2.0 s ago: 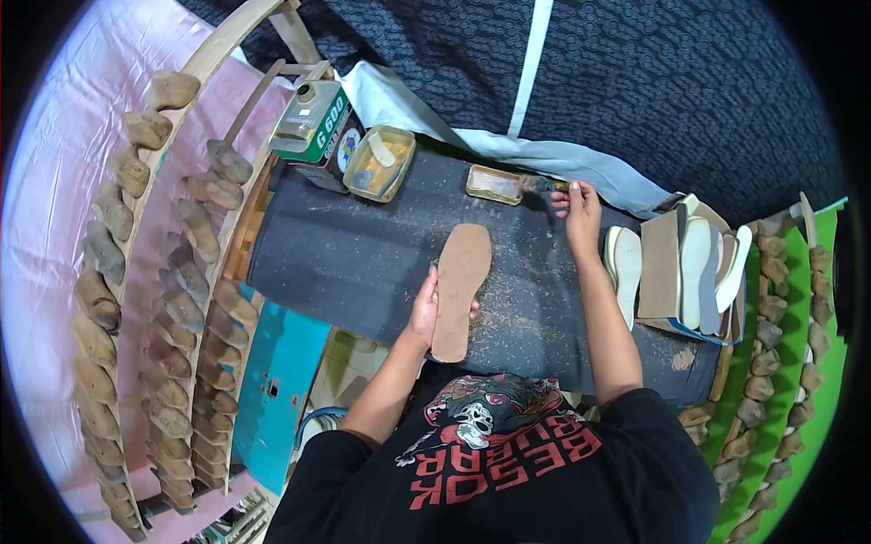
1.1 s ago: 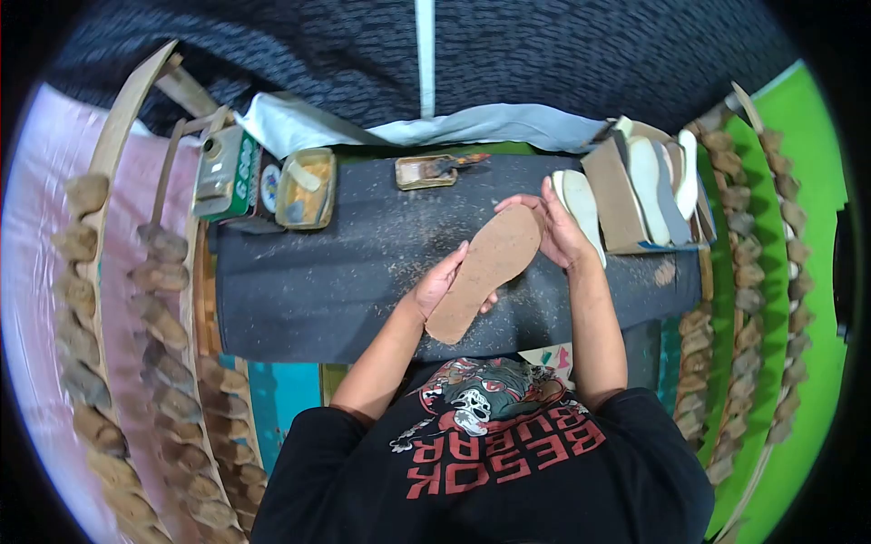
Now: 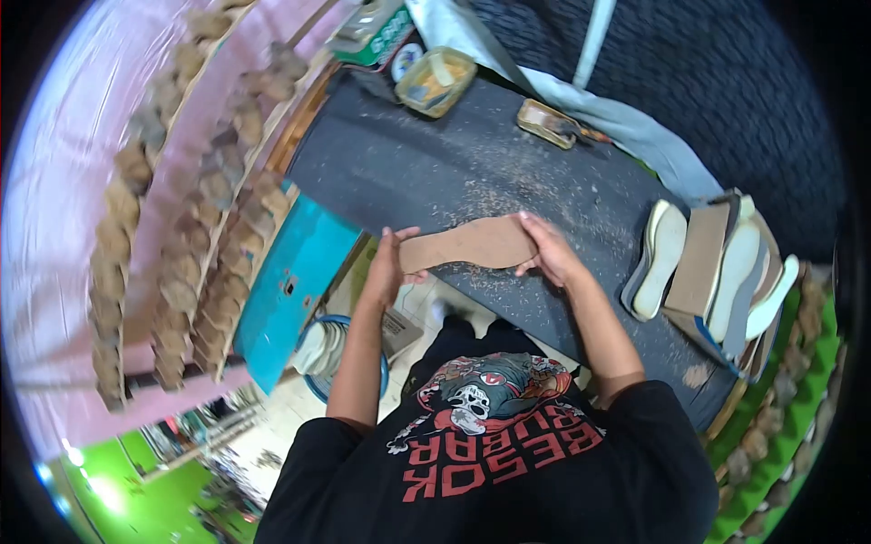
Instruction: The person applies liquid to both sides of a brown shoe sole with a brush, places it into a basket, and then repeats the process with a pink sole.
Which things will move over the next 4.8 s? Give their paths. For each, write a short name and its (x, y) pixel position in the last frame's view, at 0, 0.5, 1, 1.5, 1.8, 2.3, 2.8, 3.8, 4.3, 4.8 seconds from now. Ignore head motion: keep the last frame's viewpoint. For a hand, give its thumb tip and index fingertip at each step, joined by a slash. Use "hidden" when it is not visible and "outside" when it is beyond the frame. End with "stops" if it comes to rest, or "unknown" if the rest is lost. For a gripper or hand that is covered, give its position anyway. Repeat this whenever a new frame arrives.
brown shoe sole with gray reverse: (467, 245) (361, 300) (323, 336) (339, 380) (332, 384) (299, 403) (329, 395) (336, 372) (347, 370) (354, 365)
left hand: (388, 228)/(419, 233) (288, 306)/(316, 298) (275, 361)/(294, 353) (303, 417)/(315, 402) (297, 414)/(308, 399) (259, 413)/(271, 408) (305, 412)/(311, 409) (325, 390)/(317, 375) (344, 389)/(338, 378) (356, 381)/(341, 374)
right hand: (526, 212)/(508, 219) (402, 261)/(400, 273) (325, 297)/(337, 313) (331, 339)/(345, 350) (325, 349)/(339, 357) (305, 389)/(316, 399) (323, 375)/(333, 379) (353, 364)/(347, 359) (358, 366)/(353, 362) (372, 370)/(356, 360)

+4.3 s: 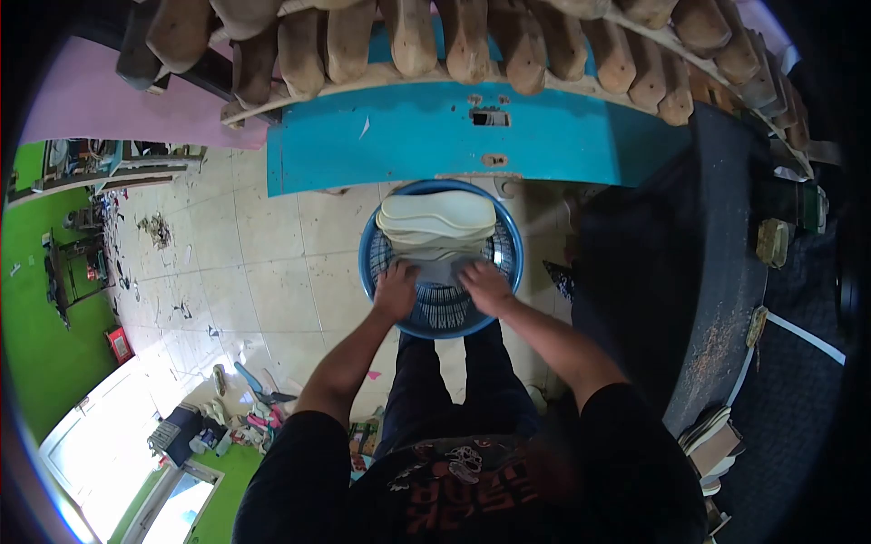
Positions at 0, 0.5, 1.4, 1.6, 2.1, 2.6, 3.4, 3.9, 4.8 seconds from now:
left hand: (414, 292)/(416, 270) (440, 296)/(418, 266) (416, 298)/(425, 285) (447, 322)/(458, 311) (487, 292)/(499, 284) (572, 377)/(576, 366) (715, 396)/(715, 397) (712, 421)/(713, 421) (699, 441)/(706, 427)
right hand: (473, 290)/(464, 277) (465, 298)/(456, 269) (513, 348)/(516, 333) (514, 384)/(517, 372) (495, 429)/(500, 425) (568, 409)/(567, 404) (668, 431)/(661, 424) (695, 456)/(693, 453) (697, 452)/(703, 457)

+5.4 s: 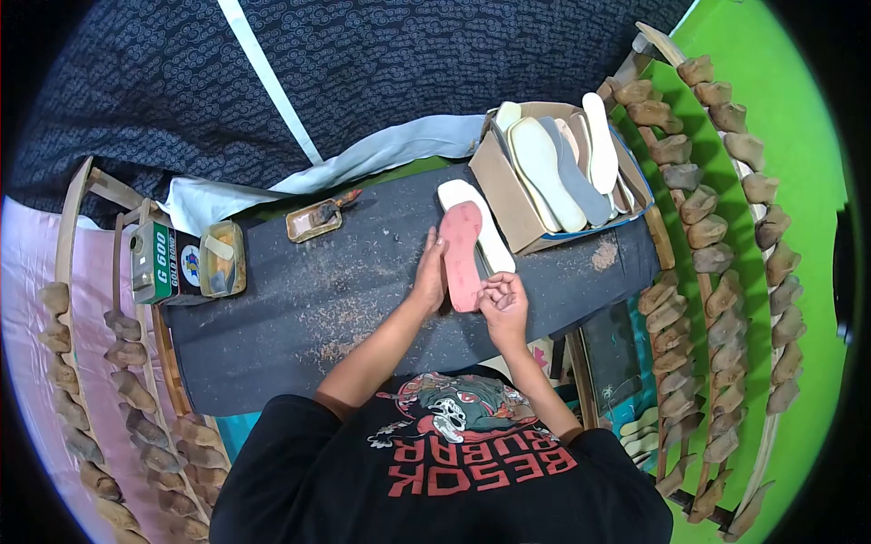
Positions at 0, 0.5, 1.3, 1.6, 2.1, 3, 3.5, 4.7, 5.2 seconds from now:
brush with reddish handle: (335, 207) (335, 207) (336, 203) (313, 212) (320, 202) (318, 198) (340, 192) (387, 216) (391, 208)
pink shoe sole with white reverse: (461, 254) (425, 270) (346, 332) (337, 336) (341, 325) (338, 329) (344, 322) (376, 291) (386, 292)
left hand: (436, 236)/(434, 227) (404, 255)/(413, 236) (318, 326)/(311, 301) (308, 330)/(303, 304) (309, 320)/(307, 291) (305, 327)/(305, 299) (311, 319)/(312, 289) (326, 282)/(353, 247) (330, 283)/(363, 248)
right hand: (479, 294)/(492, 280) (454, 280)/(454, 271) (331, 195)/(335, 191) (301, 199)/(307, 207) (307, 198)/(317, 194) (305, 198)/(312, 190) (349, 175)/(350, 181) (389, 212)/(393, 205) (392, 201)/(396, 194)

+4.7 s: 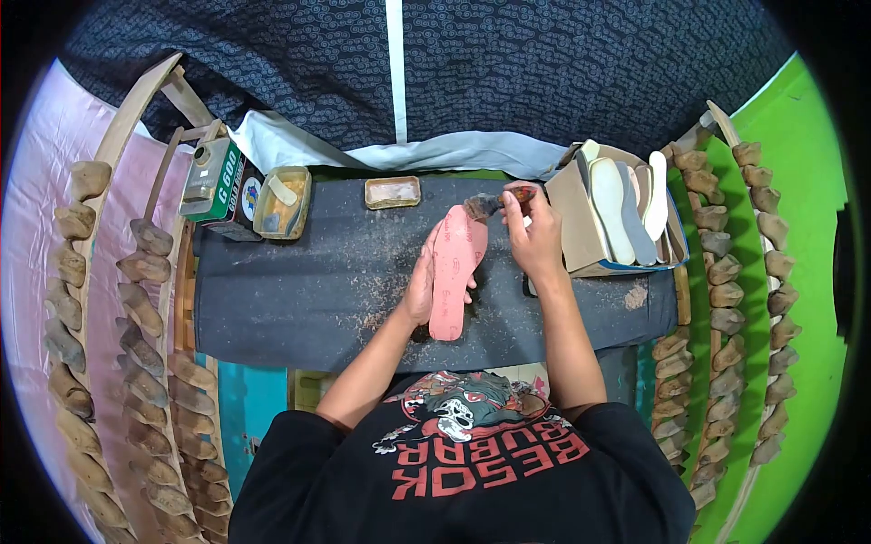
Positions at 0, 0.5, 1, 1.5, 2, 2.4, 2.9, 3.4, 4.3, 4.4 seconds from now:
brush with reddish handle: (498, 201) (508, 194) (507, 209) (497, 219) (489, 218) (505, 206) (500, 226) (494, 241) (491, 246) (470, 265)
left hand: (424, 244)/(448, 222) (428, 246)/(458, 225) (427, 248)/(458, 228) (438, 256)/(467, 251) (438, 254)/(468, 248) (443, 251)/(469, 241) (441, 246)/(475, 244) (437, 247)/(469, 242) (440, 245)/(474, 244) (429, 245)/(461, 241)
right hand: (508, 197)/(510, 193) (517, 188)/(519, 183) (514, 206)/(515, 201) (502, 212)/(505, 207) (490, 219)/(495, 210) (511, 205)/(514, 198) (510, 224)/(511, 219) (505, 241)/(506, 232) (498, 247)/(500, 240) (475, 269)/(478, 260)

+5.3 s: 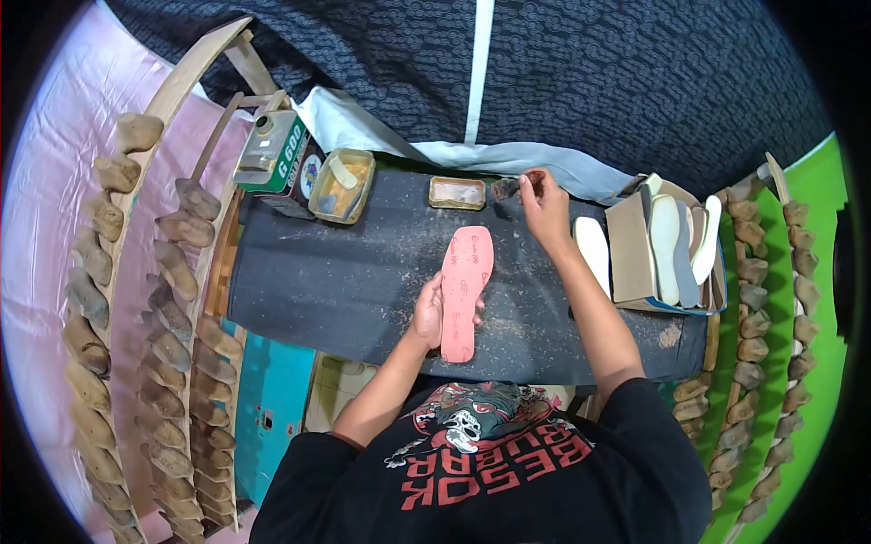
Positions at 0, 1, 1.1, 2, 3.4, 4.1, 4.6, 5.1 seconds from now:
brush with reddish handle: (516, 186) (481, 178) (480, 178) (465, 171) (569, 243) (534, 274) (531, 289) (544, 273)
pink shoe sole with white reverse: (464, 292) (413, 273) (415, 274) (411, 281) (517, 250) (515, 250) (520, 260) (521, 266)
left hand: (438, 273)/(474, 274) (385, 261)/(420, 256) (387, 262)/(422, 258) (382, 269)/(416, 263) (494, 226)/(530, 229) (493, 228)/(528, 232) (496, 232)/(533, 237) (495, 237)/(528, 236)
right hand: (522, 177)/(524, 178) (476, 173)/(483, 173) (475, 173)/(483, 174) (471, 165)/(475, 162) (574, 252)/(584, 242) (539, 282)/(549, 269) (539, 292)/(549, 282) (546, 278)/(556, 267)

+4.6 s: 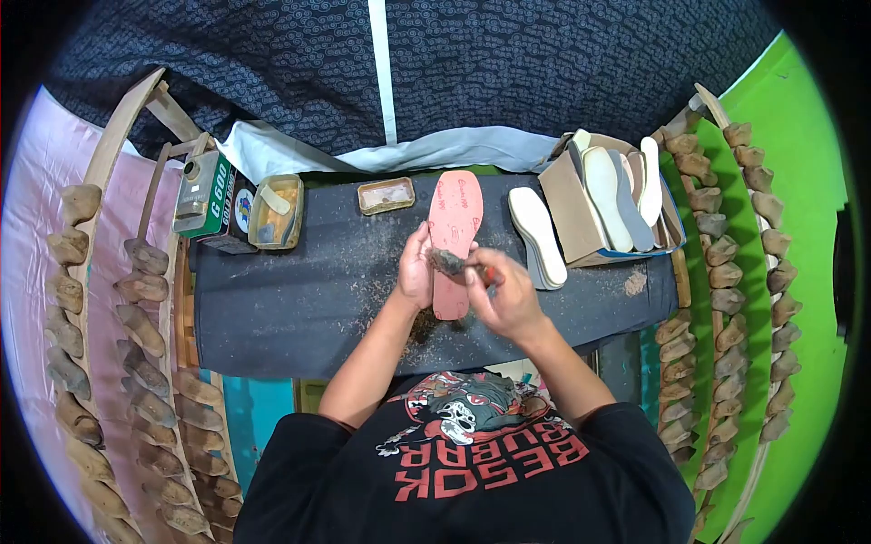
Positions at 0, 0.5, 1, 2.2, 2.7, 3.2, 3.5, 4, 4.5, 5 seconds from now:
brush with reddish handle: (461, 268) (471, 249) (465, 253) (505, 205) (454, 245) (467, 253) (470, 245) (416, 260) (390, 211) (381, 183)
pink shoe sole with white reverse: (453, 243) (456, 249) (449, 250) (448, 245) (443, 244) (445, 247) (438, 252) (412, 276) (385, 287) (353, 297)
left hand: (422, 221)/(461, 217) (423, 227)/(457, 218) (414, 229)/(452, 218) (417, 228)/(456, 221) (409, 227)/(445, 216) (410, 228)/(445, 214) (407, 234)/(443, 223) (380, 262)/(413, 250) (356, 277)/(390, 267) (324, 292)/(352, 277)
right hand: (471, 269)/(478, 257) (475, 254)/(481, 240) (468, 248)/(474, 238) (518, 195)/(522, 190) (459, 240)/(463, 230) (476, 245)/(478, 236) (477, 245)/(481, 237) (421, 254)/(425, 245) (398, 205)/(400, 196) (377, 176)/(384, 174)

